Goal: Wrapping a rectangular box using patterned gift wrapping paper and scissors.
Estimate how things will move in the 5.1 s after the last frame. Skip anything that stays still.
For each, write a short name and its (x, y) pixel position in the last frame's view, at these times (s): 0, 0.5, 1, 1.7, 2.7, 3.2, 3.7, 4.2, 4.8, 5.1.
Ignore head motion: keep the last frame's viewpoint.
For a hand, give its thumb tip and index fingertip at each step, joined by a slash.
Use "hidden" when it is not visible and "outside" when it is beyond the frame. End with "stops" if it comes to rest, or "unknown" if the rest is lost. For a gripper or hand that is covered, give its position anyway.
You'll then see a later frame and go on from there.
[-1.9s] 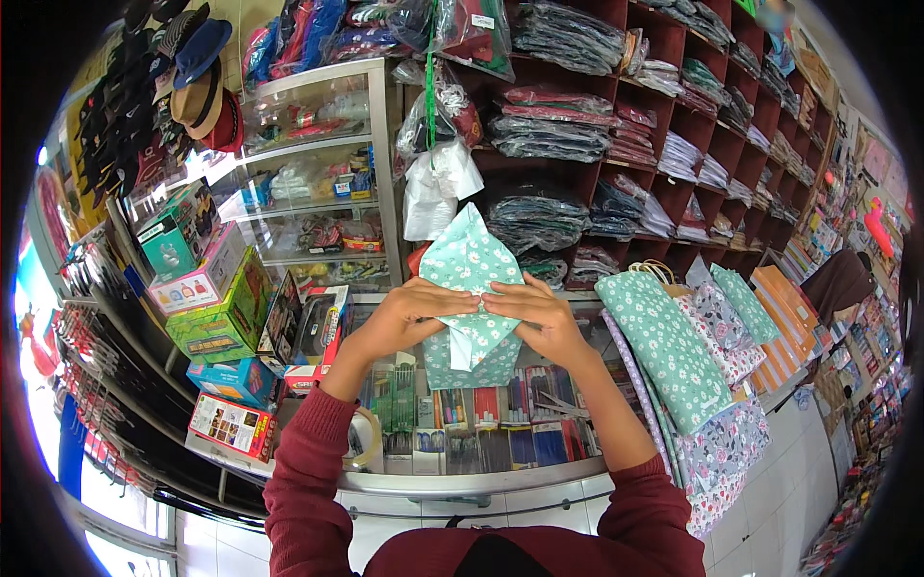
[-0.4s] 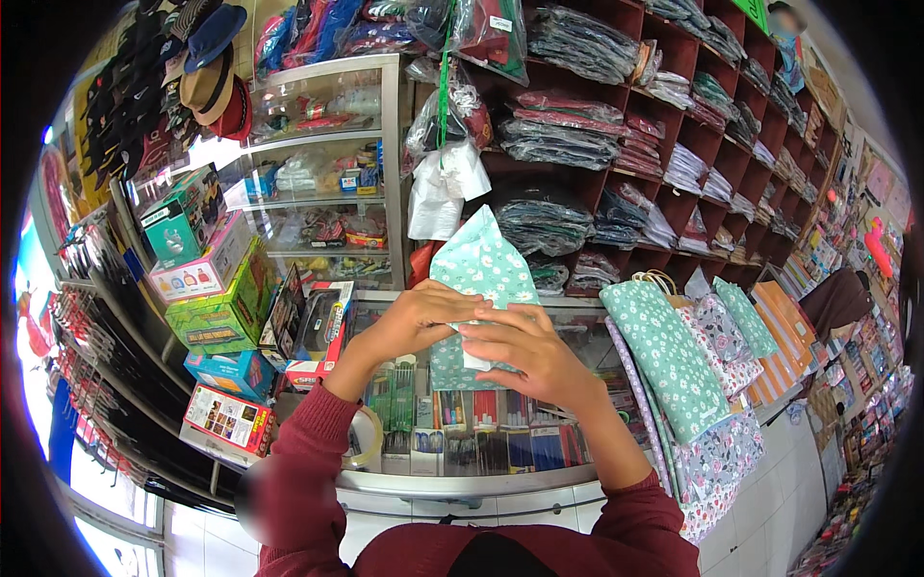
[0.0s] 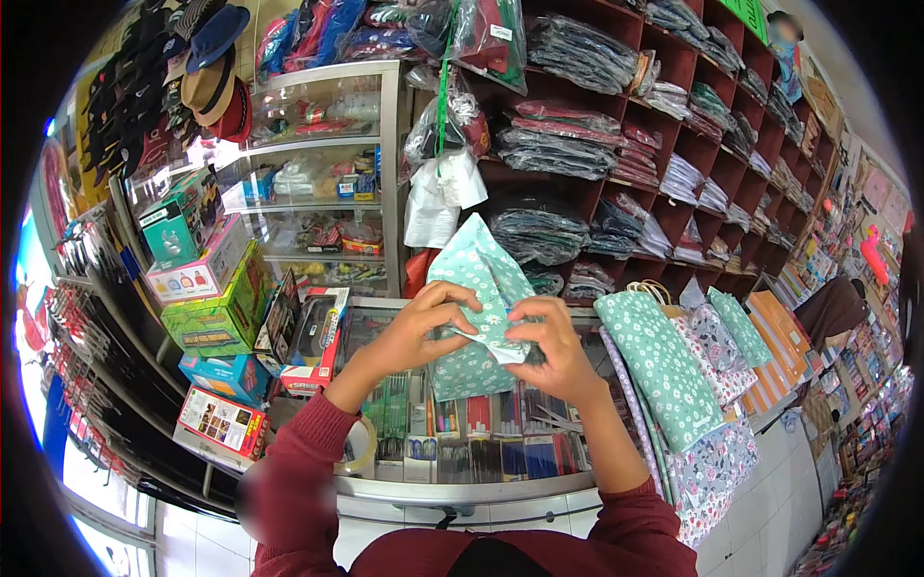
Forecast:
left hand: (464, 344)/(468, 334) (509, 364)/(531, 332) (527, 350)/(527, 333) (527, 354)/(526, 343) (515, 358)/(530, 346) (507, 351)/(517, 336) (455, 331)/(492, 322) (467, 316)/(487, 294) (448, 329)/(481, 319) (442, 326)/(482, 316)
right hand: (504, 367)/(509, 342) (515, 359)/(542, 343) (511, 358)/(540, 339) (514, 359)/(545, 326) (526, 348)/(530, 329) (523, 342)/(523, 330) (500, 358)/(504, 350) (503, 343)/(507, 325) (516, 333)/(499, 313) (512, 340)/(498, 326)

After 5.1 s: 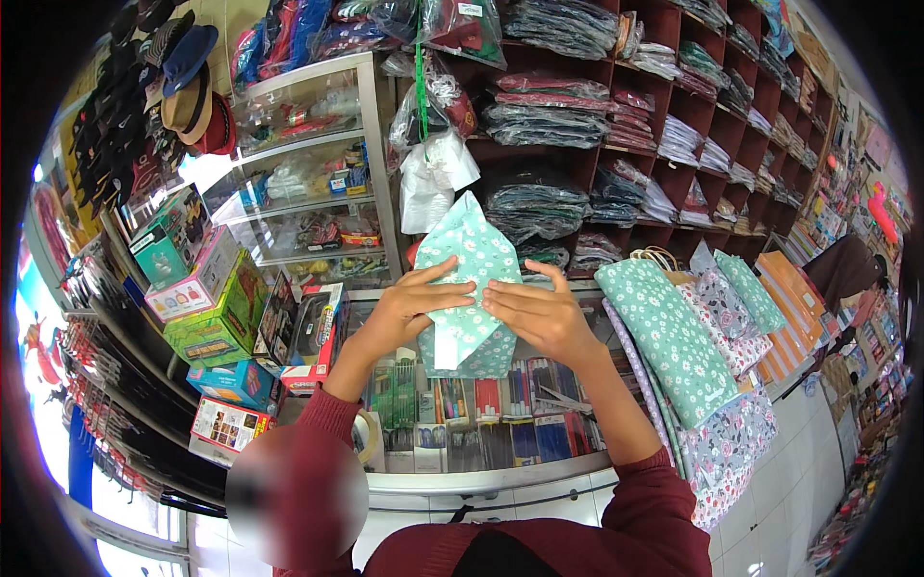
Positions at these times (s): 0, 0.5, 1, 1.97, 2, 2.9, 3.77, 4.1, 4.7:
left hand: (433, 312)/(471, 299) (436, 316)/(471, 296) (436, 315)/(471, 295) (442, 285)/(456, 269) (440, 285)/(456, 268) (439, 273)/(434, 269) (453, 241)/(455, 225) (452, 235)/(443, 216) (465, 241)/(459, 219)
right hand: (504, 320)/(488, 307) (470, 366)/(453, 357) (463, 362)/(449, 334) (496, 303)/(490, 289) (495, 304)/(489, 289) (488, 316)/(486, 292) (482, 294)/(487, 274) (482, 287)/(476, 261) (479, 280)/(474, 262)

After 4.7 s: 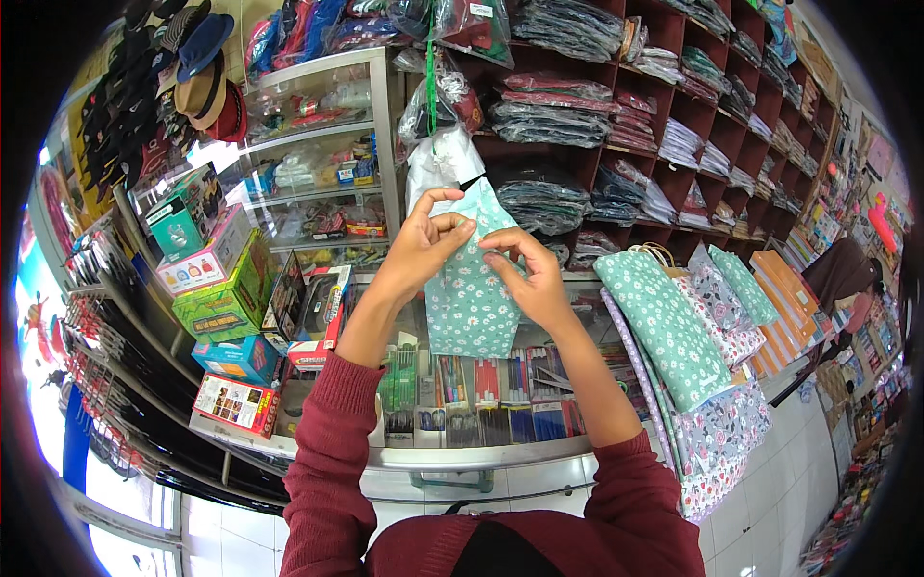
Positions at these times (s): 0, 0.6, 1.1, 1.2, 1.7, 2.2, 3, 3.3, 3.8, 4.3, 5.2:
left hand: (474, 223)/(469, 203) (478, 253)/(478, 236) (476, 256)/(477, 224) (475, 255)/(475, 222) (482, 250)/(482, 231) (472, 247)/(470, 222) (461, 258)/(457, 252) (472, 248)/(468, 240) (465, 260)/(460, 247) (459, 260)/(457, 248) (473, 243)/(467, 238)
right hand: (486, 261)/(482, 243) (494, 249)/(491, 224) (487, 243)/(480, 217) (485, 244)/(481, 223) (493, 248)/(493, 238) (493, 245)/(492, 237) (483, 238)/(484, 232) (486, 240)/(487, 235) (486, 236)/(484, 226) (482, 239)/(479, 234) (500, 254)/(504, 246)

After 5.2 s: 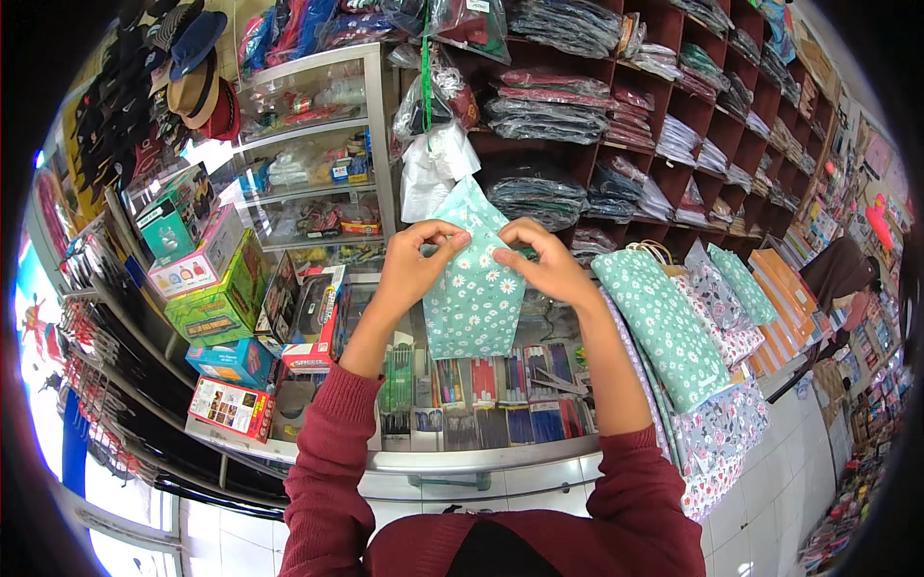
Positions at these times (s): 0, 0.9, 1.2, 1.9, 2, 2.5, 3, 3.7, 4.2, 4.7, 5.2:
left hand: (467, 243)/(461, 238) (454, 259)/(461, 249) (470, 220)/(451, 210) (466, 233)/(458, 217) (469, 234)/(461, 217) (463, 199)/(461, 196) (468, 199)/(472, 188) (467, 202)/(474, 192) (472, 203)/(475, 197) (468, 199)/(471, 191) (472, 205)/(480, 193)
right hand: (494, 254)/(498, 246) (472, 304)/(477, 272) (475, 299)/(480, 271) (474, 222)/(470, 207) (470, 216)/(469, 202) (482, 207)/(476, 205) (484, 208)/(478, 199) (477, 203)/(488, 196) (479, 213)/(486, 197) (481, 206)/(481, 188) (481, 215)/(488, 201)

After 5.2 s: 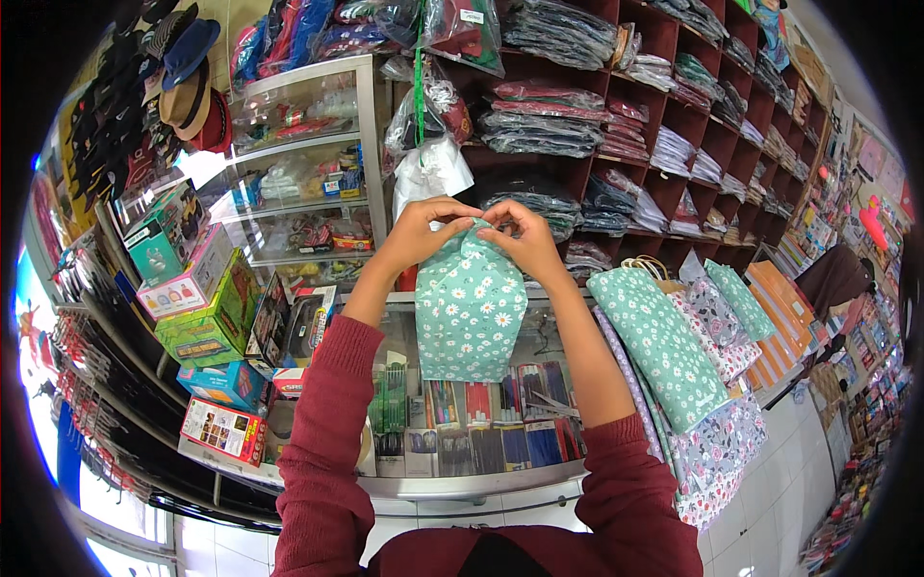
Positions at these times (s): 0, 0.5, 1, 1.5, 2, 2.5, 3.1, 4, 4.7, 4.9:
left hand: (468, 225)/(476, 213) (469, 223)/(472, 214) (458, 222)/(458, 219) (455, 286)/(428, 247) (450, 306)/(454, 266) (454, 315)/(460, 281) (444, 305)/(468, 294) (442, 308)/(477, 289) (422, 305)/(459, 292) (433, 306)/(467, 295)
right hand: (477, 235)/(483, 221) (475, 239)/(485, 222) (499, 241)/(508, 228) (491, 272)/(495, 258) (495, 271)/(483, 258) (484, 316)/(471, 274) (500, 307)/(484, 298) (515, 305)/(508, 286) (496, 320)/(488, 270) (492, 321)/(477, 288)

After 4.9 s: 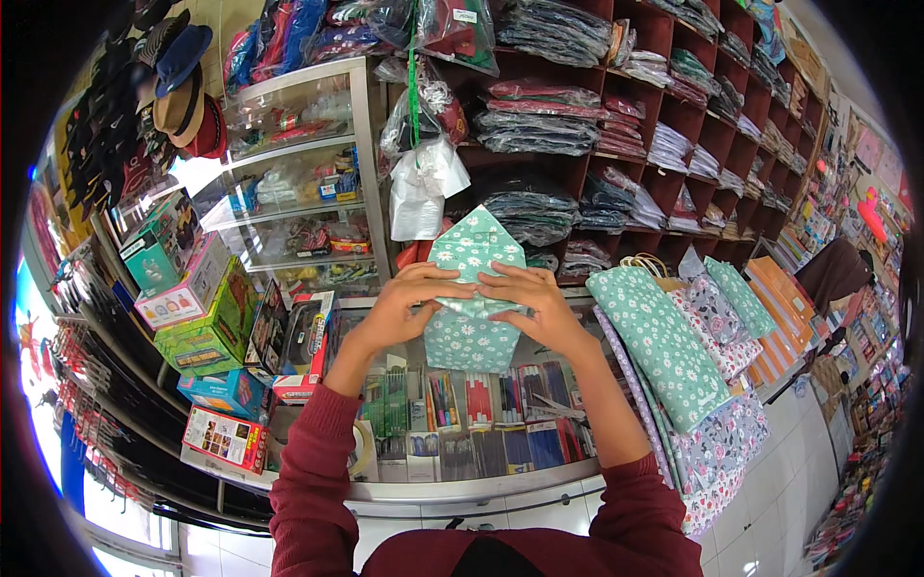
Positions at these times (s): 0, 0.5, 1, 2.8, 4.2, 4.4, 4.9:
box wrapped in mint green floral paper: (474, 300) (475, 300) (473, 300) (474, 299) (470, 314) (474, 319) (473, 322)
left hand: (433, 309)/(467, 298) (458, 326)/(484, 307) (472, 331)/(490, 317) (447, 292)/(453, 278) (452, 280)/(461, 262) (456, 310)/(476, 282) (458, 320)/(457, 274)
right hand: (493, 324)/(477, 290) (510, 313)/(483, 289) (509, 306)/(477, 286) (510, 294)/(504, 284) (498, 277)/(512, 262) (511, 276)/(519, 259) (501, 291)/(487, 295)

